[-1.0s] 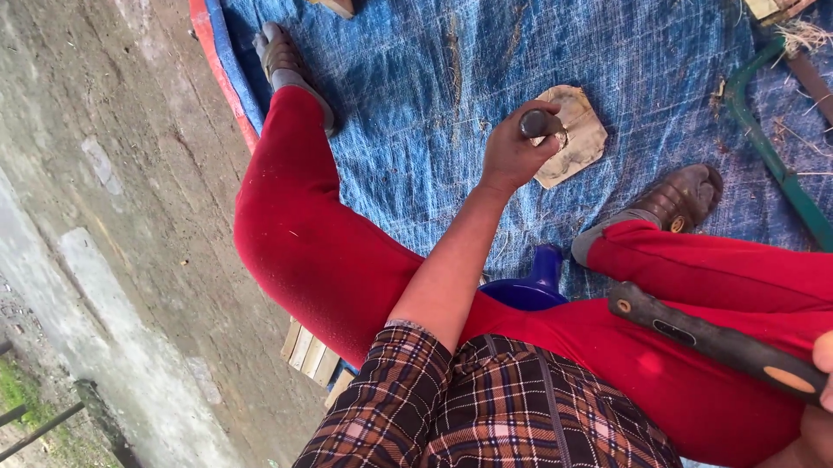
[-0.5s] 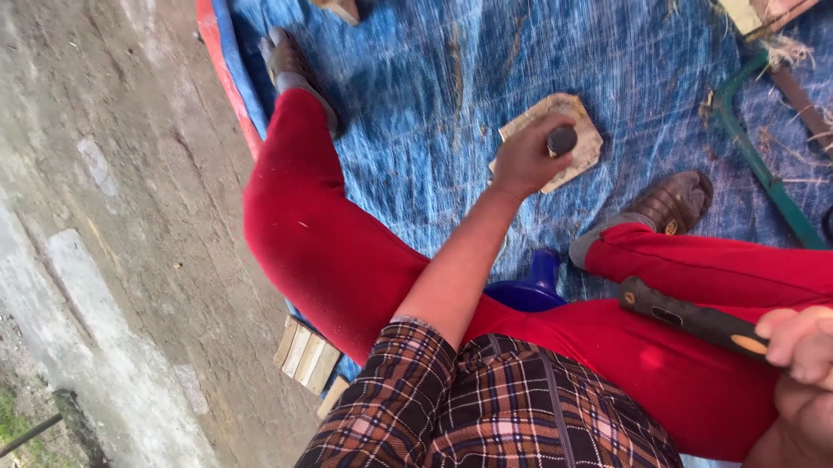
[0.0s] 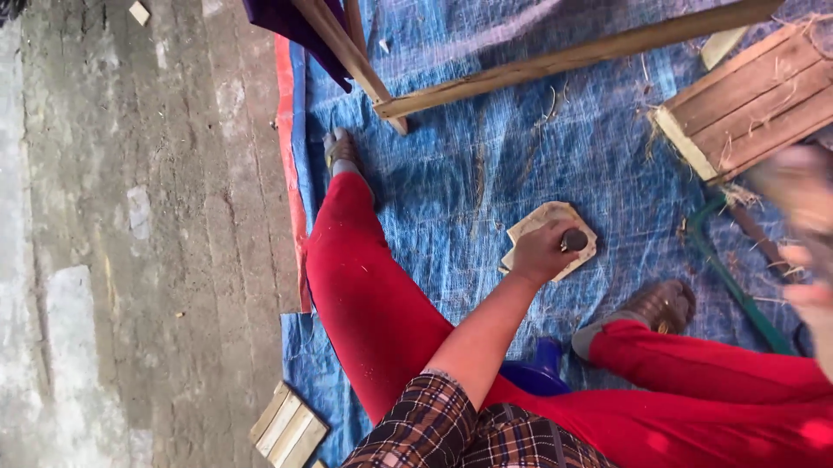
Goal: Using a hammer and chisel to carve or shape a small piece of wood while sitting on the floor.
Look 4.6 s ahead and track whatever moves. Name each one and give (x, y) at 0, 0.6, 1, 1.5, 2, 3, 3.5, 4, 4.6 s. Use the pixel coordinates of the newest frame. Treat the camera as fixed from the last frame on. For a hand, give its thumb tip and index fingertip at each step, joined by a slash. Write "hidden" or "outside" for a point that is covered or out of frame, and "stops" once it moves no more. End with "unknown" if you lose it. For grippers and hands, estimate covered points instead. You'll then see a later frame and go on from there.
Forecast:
claw hammer: (804, 214) (660, 283) (635, 262) (662, 291) (656, 288) (634, 271) (626, 232) (628, 230) (759, 303)
dark-handled chisel: (570, 242) (549, 231) (547, 227) (561, 218) hidden hidden (555, 238) (556, 238) (548, 228)
left hand: (578, 256)/(576, 234) (567, 242)/(556, 216) (563, 236)/(551, 223) (557, 236)/(550, 226) (550, 240)/(544, 237) (557, 241)/(543, 239) (566, 253)/(560, 228) (554, 258)/(567, 229) (559, 240)/(560, 218)
right hand: (768, 292)/(776, 252) (661, 291)/(665, 272) (641, 256)/(664, 252) (650, 273)/(651, 264) (642, 283)/(637, 265) (621, 258)/(650, 257) (637, 243)/(646, 238) (627, 247)/(656, 251) (749, 305)/(723, 301)

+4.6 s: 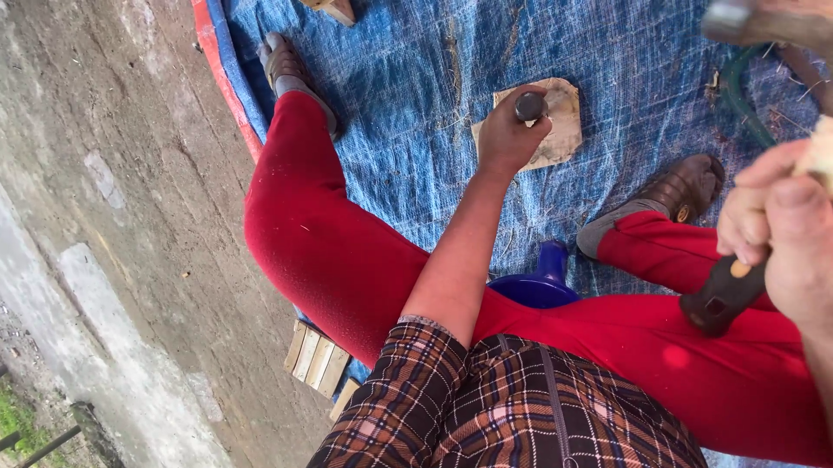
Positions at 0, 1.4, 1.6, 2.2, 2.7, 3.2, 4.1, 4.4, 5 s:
claw hammer: (800, 175) (682, 224) (595, 200) (625, 196) (625, 194) (621, 185) (616, 206) (654, 205) (639, 200)
dark-handled chisel: (530, 110) (554, 106) (554, 108) (558, 109) (559, 108) (558, 100) (552, 115) (530, 97) (533, 100)
left hand: (544, 122)/(543, 94) (561, 121)/(557, 94) (564, 123)/(553, 101) (567, 115)/(558, 88) (563, 118)/(559, 88) (561, 117)/(556, 93) (557, 122)/(551, 93) (542, 118)/(533, 104) (545, 120)/(538, 99)
right hand: (785, 182)/(748, 177) (645, 238)/(643, 184) (575, 191)/(585, 166) (609, 180)/(613, 166) (598, 185)/(612, 161) (597, 191)/(603, 163) (591, 185)/(591, 168) (635, 171)/(626, 159) (616, 176)/(607, 160)

